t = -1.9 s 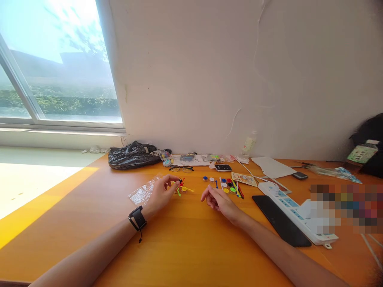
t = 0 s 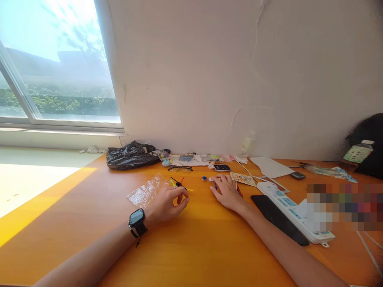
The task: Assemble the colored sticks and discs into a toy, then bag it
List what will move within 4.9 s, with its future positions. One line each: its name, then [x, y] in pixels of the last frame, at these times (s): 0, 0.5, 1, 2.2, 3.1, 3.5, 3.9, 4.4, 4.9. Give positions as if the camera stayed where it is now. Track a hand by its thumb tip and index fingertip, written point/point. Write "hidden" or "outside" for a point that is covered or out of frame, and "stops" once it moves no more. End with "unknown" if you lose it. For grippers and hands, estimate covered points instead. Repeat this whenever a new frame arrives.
white disc: [211, 179] [210, 186] [205, 199] stops
white stick: hidden hidden [221, 185] hidden hidden [207, 188] [207, 188] hidden hidden
blue stick: [216, 187] [216, 187] [216, 187] [213, 187] [206, 192] [209, 184] [209, 188] [214, 186] [216, 189]
left hand: [186, 199]/[186, 202] [187, 207]/[187, 211] [188, 213]/[196, 204] [193, 220]/[198, 210] [193, 220]/[196, 215] stops
right hand: [213, 187]/[210, 179] [210, 189]/[209, 188] [222, 180]/[219, 183] [217, 190]/[213, 191] [212, 188]/[208, 190] [216, 186]/[214, 189] [213, 189]/[212, 191] [219, 185]/[217, 189] [221, 188]/[220, 192]

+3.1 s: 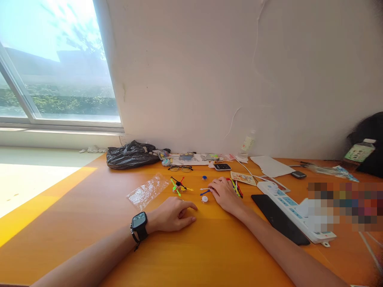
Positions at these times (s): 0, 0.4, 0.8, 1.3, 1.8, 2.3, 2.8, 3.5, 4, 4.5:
white stick: hidden [207, 187] [208, 188] hidden hidden hidden [208, 189] [203, 199] stops
blue stick: [206, 192] [209, 184] [209, 188] [214, 186] [216, 189] [219, 184] hidden hidden hidden hidden
right hand: [212, 188]/[208, 190] [216, 186]/[214, 188] [214, 189]/[213, 191] [219, 185]/[217, 189] [221, 188]/[220, 192] [225, 190]/[224, 192] [212, 187]/[210, 188] [207, 197]/[205, 198] [210, 195]/[205, 198] [213, 202]/[209, 205]

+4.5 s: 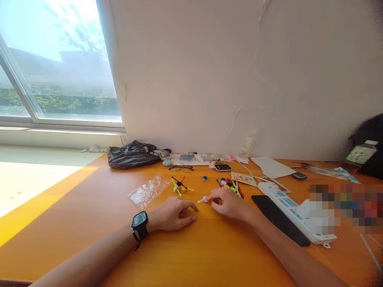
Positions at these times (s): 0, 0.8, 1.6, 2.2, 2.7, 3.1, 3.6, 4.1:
white stick: [205, 199] [205, 198] [205, 199] [200, 193] stops
blue stick: hidden hidden hidden [222, 188] [221, 186] [220, 185] [214, 190] [214, 180]
left hand: [194, 219]/[196, 215] [193, 216]/[192, 219] [192, 215]/[190, 219] stops
right hand: [213, 202]/[209, 205] [212, 189]/[209, 189] [214, 181]/[217, 194] [202, 206]/[197, 205] [222, 187]/[220, 188] [222, 187]/[222, 190] [218, 191]/[218, 192] [218, 183]/[216, 184]

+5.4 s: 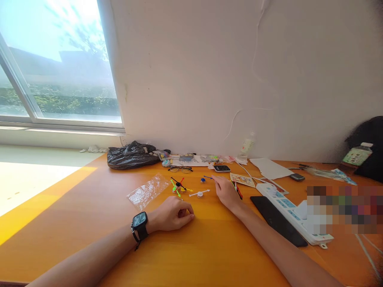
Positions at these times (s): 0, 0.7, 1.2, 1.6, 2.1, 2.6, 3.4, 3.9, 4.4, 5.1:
white disc: [200, 194] [200, 194] [200, 194] [200, 194] [200, 194] [199, 198] [205, 218] [203, 213] [196, 186] [196, 186]
white stick: [200, 193] [200, 193] [200, 193] [200, 193] [200, 193] [198, 197] [205, 218] [203, 213] [196, 186] [196, 186]
blue stick: [210, 178] [209, 180] [209, 183] [209, 183] [209, 185] [208, 194] [207, 206] [211, 213] [200, 197] [196, 209]
blue disc: [203, 180] [203, 180] [203, 180] [203, 180] [203, 182] [200, 193] [196, 214] [189, 216] [193, 217] [194, 213]
left hand: [191, 218]/[188, 221] [191, 218]/[189, 222] [191, 218]/[189, 222] [191, 218]/[189, 221] [190, 218]/[189, 221] [191, 218]/[189, 221] [194, 216]/[195, 214] [191, 220]/[188, 221] [194, 220]/[194, 216] [189, 209]/[195, 213]
right hand: [217, 181]/[209, 176] [213, 184]/[212, 187] [213, 187]/[212, 190] [214, 187]/[213, 190] [215, 190]/[214, 193] [215, 195]/[216, 200] [218, 205]/[219, 208] [219, 209]/[219, 213] [206, 198]/[207, 202] [200, 210]/[196, 212]

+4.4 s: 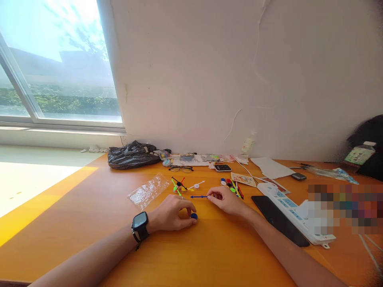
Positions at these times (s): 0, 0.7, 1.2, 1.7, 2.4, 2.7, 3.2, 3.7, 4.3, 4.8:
blue stick: [200, 197] [196, 209] [196, 208] [195, 207] [194, 210] [194, 211] [194, 211] [194, 211] [194, 211] [195, 214]
left hand: [195, 220]/[195, 216] [190, 209]/[196, 213] [191, 209]/[196, 213] [191, 208]/[193, 214] [185, 220]/[194, 218] [186, 219]/[191, 218] [192, 216]/[195, 210] [185, 192]/[190, 194] [198, 228]/[205, 197] [200, 238]/[211, 203]
right hand: [207, 197]/[207, 201] [201, 209]/[197, 212] [202, 209]/[196, 210] [201, 209]/[196, 209] [202, 211]/[198, 213] [202, 212]/[198, 215] [205, 189]/[204, 196] [209, 183]/[207, 194] stops

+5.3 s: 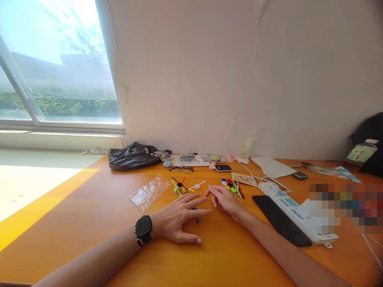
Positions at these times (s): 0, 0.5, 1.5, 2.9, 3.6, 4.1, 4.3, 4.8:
black stick with black disc: [180, 185] [180, 185] [180, 185] [197, 193] [202, 185] [210, 179] [207, 179] [195, 190]
blue stick: [197, 218] [198, 216] hidden [193, 200] stops
blue disc: [195, 212] [195, 212] hidden [193, 201] stops
green stick with green disc: [176, 189] [176, 189] [176, 189] [187, 198] stops
yellow stick with yellow disc: [184, 190] [184, 190] hidden [202, 201] [200, 197] stops
red stick with red disc: [182, 183] [182, 183] [182, 183] [194, 189] stops
clear plastic bag: [149, 193] [149, 193] [149, 193] [149, 193] [147, 185] [169, 184] stops
left hand: [201, 247]/[214, 213] [202, 252]/[216, 218] [197, 218]/[211, 210] [193, 205]/[200, 195] [172, 188]/[164, 171] [180, 183]/[174, 165] [183, 188]/[177, 168] [191, 201]/[188, 176]
right hand: [208, 186]/[206, 197] [208, 186]/[206, 198] [205, 190]/[203, 194] [203, 196]/[199, 195] [206, 190]/[206, 193] [207, 188]/[211, 187] [207, 189]/[209, 185] [206, 193]/[202, 193]

